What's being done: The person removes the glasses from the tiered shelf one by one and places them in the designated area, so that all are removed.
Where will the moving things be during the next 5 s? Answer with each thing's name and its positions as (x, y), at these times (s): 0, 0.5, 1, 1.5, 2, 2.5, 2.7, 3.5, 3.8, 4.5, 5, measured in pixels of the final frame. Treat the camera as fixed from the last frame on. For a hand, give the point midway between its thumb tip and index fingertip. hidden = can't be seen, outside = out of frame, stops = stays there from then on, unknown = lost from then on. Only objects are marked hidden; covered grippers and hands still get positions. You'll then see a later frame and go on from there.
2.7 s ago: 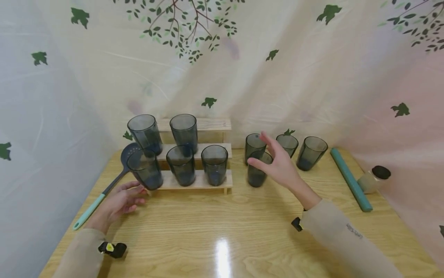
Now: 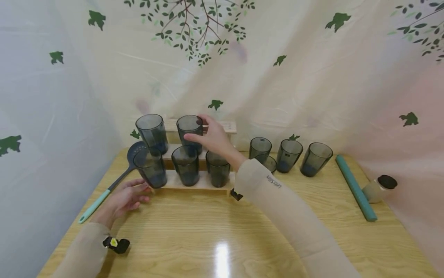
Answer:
smoky gray glass: (191, 134) (193, 132) (215, 114) (261, 122) (299, 141) (314, 157) (311, 163) (298, 176) stops
right hand: (192, 125) (194, 122) (217, 103) (267, 111) (306, 133) (320, 149) (317, 157) (304, 168) stops

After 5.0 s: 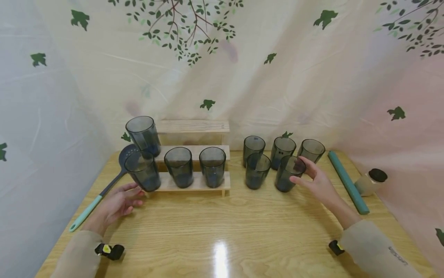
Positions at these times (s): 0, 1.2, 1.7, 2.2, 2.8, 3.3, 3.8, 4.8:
smoky gray glass: (144, 137) (144, 137) (144, 137) (144, 137) (144, 137) (143, 137) (143, 137) (166, 111)
right hand: (296, 166) (218, 109) (177, 97) (148, 117) (146, 126) (145, 128) (144, 128) (170, 100)

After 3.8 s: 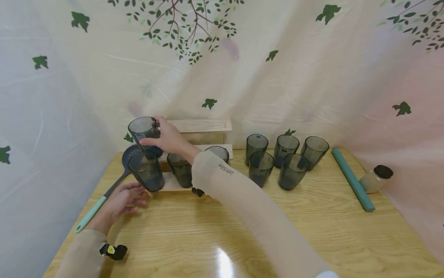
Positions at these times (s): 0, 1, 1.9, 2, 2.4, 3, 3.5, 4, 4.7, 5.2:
smoky gray glass: (146, 137) (168, 111) (283, 114) (295, 118) (329, 134) (335, 164) (325, 173) stops
right hand: (146, 128) (171, 100) (291, 107) (303, 112) (337, 129) (343, 159) (334, 168) (330, 168) (331, 169) (334, 165)

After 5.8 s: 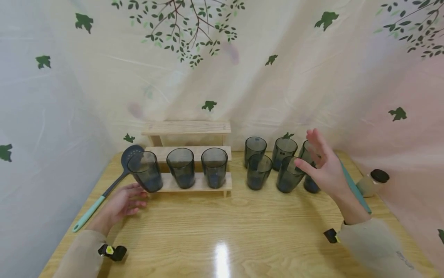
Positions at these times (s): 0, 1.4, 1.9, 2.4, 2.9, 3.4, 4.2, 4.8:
smoky gray glass: (214, 168) (215, 167) (215, 168) (214, 169) (232, 174) (259, 190) (268, 196) (270, 195)
right hand: (306, 145) (215, 159) (214, 161) (213, 161) (232, 166) (259, 183) (268, 189) (271, 191)

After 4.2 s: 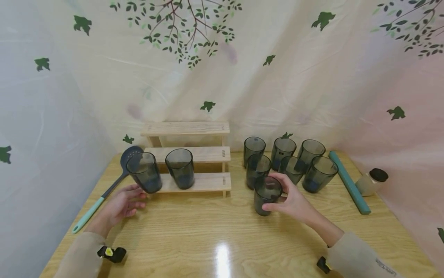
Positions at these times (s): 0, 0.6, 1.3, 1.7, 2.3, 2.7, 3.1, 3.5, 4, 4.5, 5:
right hand: (267, 189) (270, 191) (269, 188) (255, 171) (201, 155) (187, 158) (183, 160) (182, 162) (183, 163) (183, 162) (188, 161)

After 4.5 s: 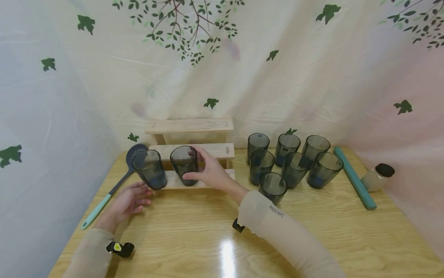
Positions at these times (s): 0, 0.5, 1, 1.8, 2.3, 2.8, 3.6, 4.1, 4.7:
smoky gray glass: (185, 165) (190, 163) (224, 157) (304, 159) (310, 179) (304, 189) stops
right hand: (187, 159) (192, 158) (228, 151) (307, 157) (316, 177) (310, 186) stops

